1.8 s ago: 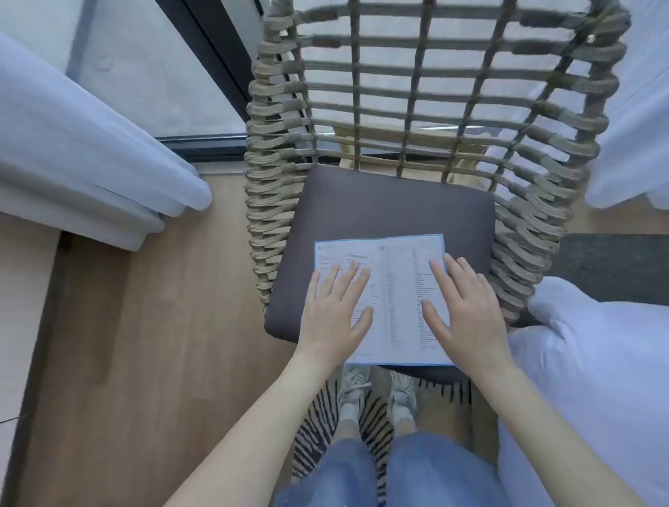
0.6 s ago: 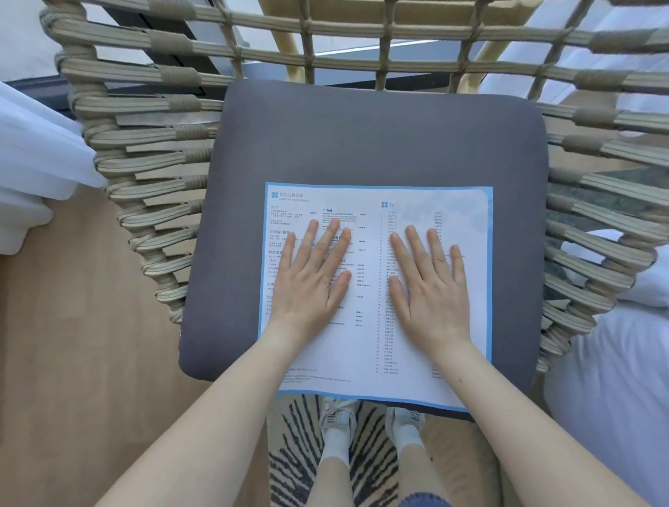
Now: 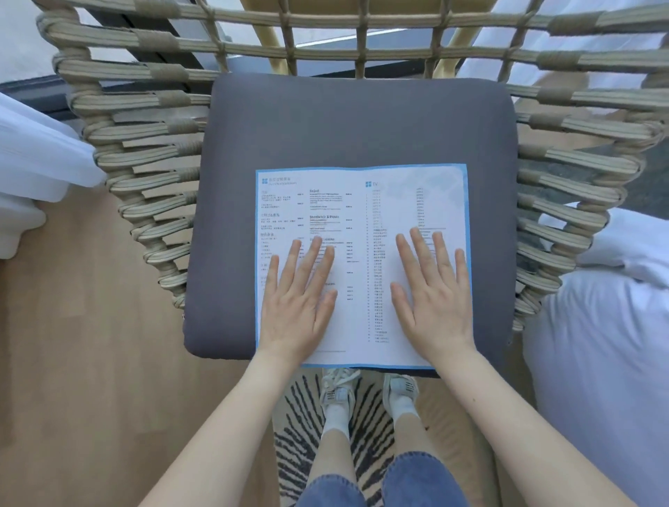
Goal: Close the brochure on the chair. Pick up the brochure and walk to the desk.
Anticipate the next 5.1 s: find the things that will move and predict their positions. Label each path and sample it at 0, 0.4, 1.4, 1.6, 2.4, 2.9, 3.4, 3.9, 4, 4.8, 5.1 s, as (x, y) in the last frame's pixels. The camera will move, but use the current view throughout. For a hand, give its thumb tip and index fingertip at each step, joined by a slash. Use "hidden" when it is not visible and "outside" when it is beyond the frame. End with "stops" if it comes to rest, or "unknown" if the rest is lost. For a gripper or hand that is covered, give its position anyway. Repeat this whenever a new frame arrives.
white brochure with blue border: (365, 267) (365, 267) (365, 269) (364, 272) (434, 261) (424, 261) stops
left hand: (328, 286)/(326, 247) (333, 302)/(333, 266) (298, 274)/(282, 240) (285, 274)/(272, 235) (456, 263)/(454, 201) (428, 272)/(429, 240) (414, 277)/(418, 244) (412, 217)/(407, 182) (410, 202)/(401, 168) (400, 231)/(393, 189) (403, 297)/(393, 256)
right hand: (398, 279)/(406, 236) (393, 295)/(397, 255) (418, 289)/(442, 233) (420, 289)/(443, 233) (487, 246)/(486, 211) (469, 257)/(482, 220) (447, 271)/(461, 235) (449, 209)/(456, 167) (439, 198)/(440, 162) (444, 215)/(459, 172) (429, 291)/(444, 252)

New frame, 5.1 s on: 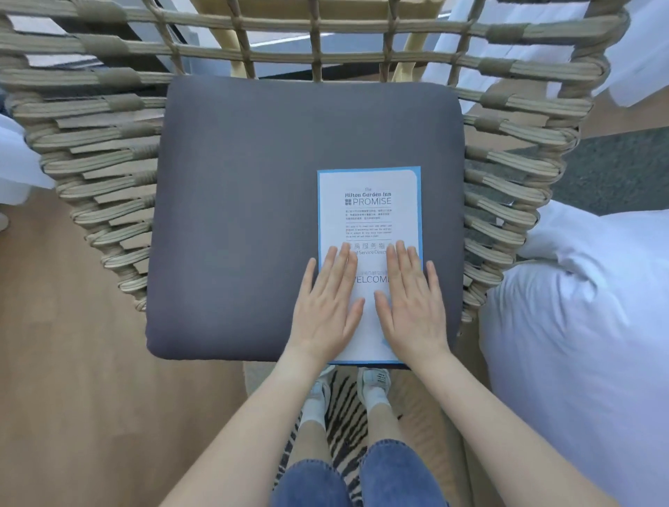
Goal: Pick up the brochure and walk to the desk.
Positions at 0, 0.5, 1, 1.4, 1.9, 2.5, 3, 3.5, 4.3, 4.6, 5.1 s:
white brochure with blue border: (370, 263) (370, 263) (371, 265) (369, 266) (425, 288) hidden hidden hidden hidden hidden hidden
left hand: (357, 294)/(348, 255) (357, 287)/(348, 250) (346, 276)/(329, 233) (344, 278)/(333, 232) (367, 299)/(349, 202) unknown
right hand: (381, 287)/(396, 250) (374, 285)/(392, 249) (404, 273)/(427, 229) (403, 272)/(417, 233) (490, 298)/(516, 213) unknown

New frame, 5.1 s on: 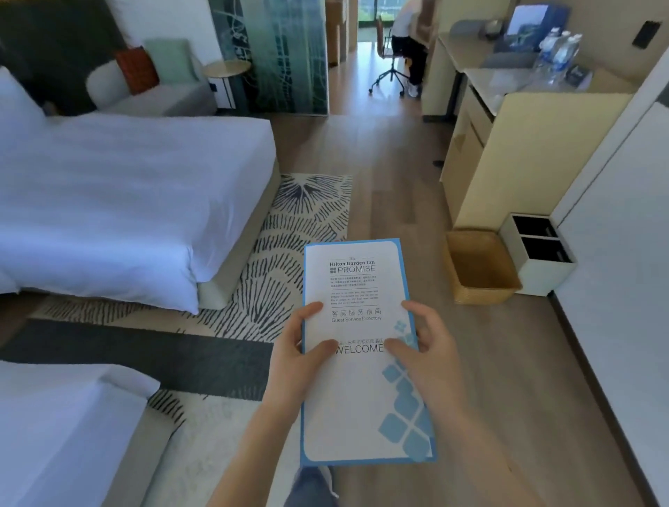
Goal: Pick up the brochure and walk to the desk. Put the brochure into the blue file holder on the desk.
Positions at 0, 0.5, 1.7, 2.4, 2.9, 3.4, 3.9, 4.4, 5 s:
white brochure with blue border: (361, 344) (321, 175) (358, 73) (374, 46) (393, 35) (425, 24) (461, 26) (488, 27) (524, 13)
left hand: (333, 343)/(322, 308) (305, 174)/(301, 153) (350, 74)/(348, 63) (368, 45)/(367, 37) (388, 34)/(389, 27) (421, 22)/(426, 17) (458, 23)/(465, 18) (487, 26)/(494, 19) (513, 16)/(524, 3)
right hand: (387, 345)/(400, 308) (338, 177)/(348, 156) (367, 72)/(371, 62) (381, 48)/(384, 40) (399, 37)/(403, 31) (429, 26)/(435, 20) (463, 30)/(471, 25) (490, 31)/(498, 26) (524, 20)/(536, 10)

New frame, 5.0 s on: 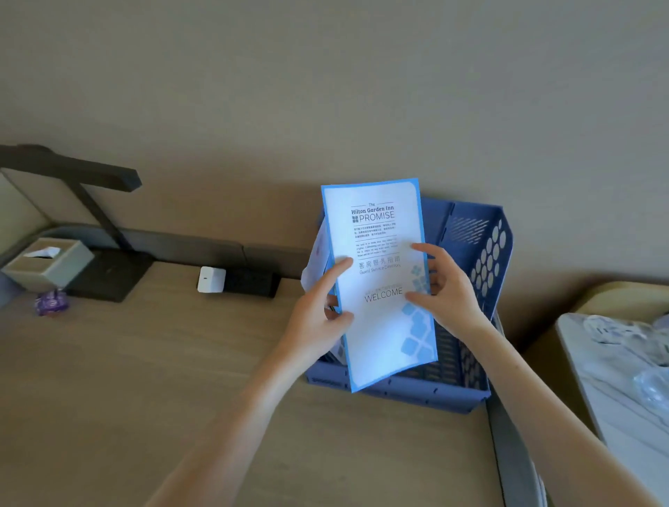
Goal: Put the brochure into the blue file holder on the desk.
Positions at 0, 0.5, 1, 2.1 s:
white brochure with blue border: (380, 282) (351, 272) (342, 274) (340, 274)
left hand: (345, 314)/(354, 262) (343, 317)/(339, 274) (347, 320)/(338, 285) (351, 322)/(336, 289)
right hand: (406, 296)/(413, 251) (369, 280)/(365, 244) (357, 282)/(350, 249) (364, 281)/(356, 249)

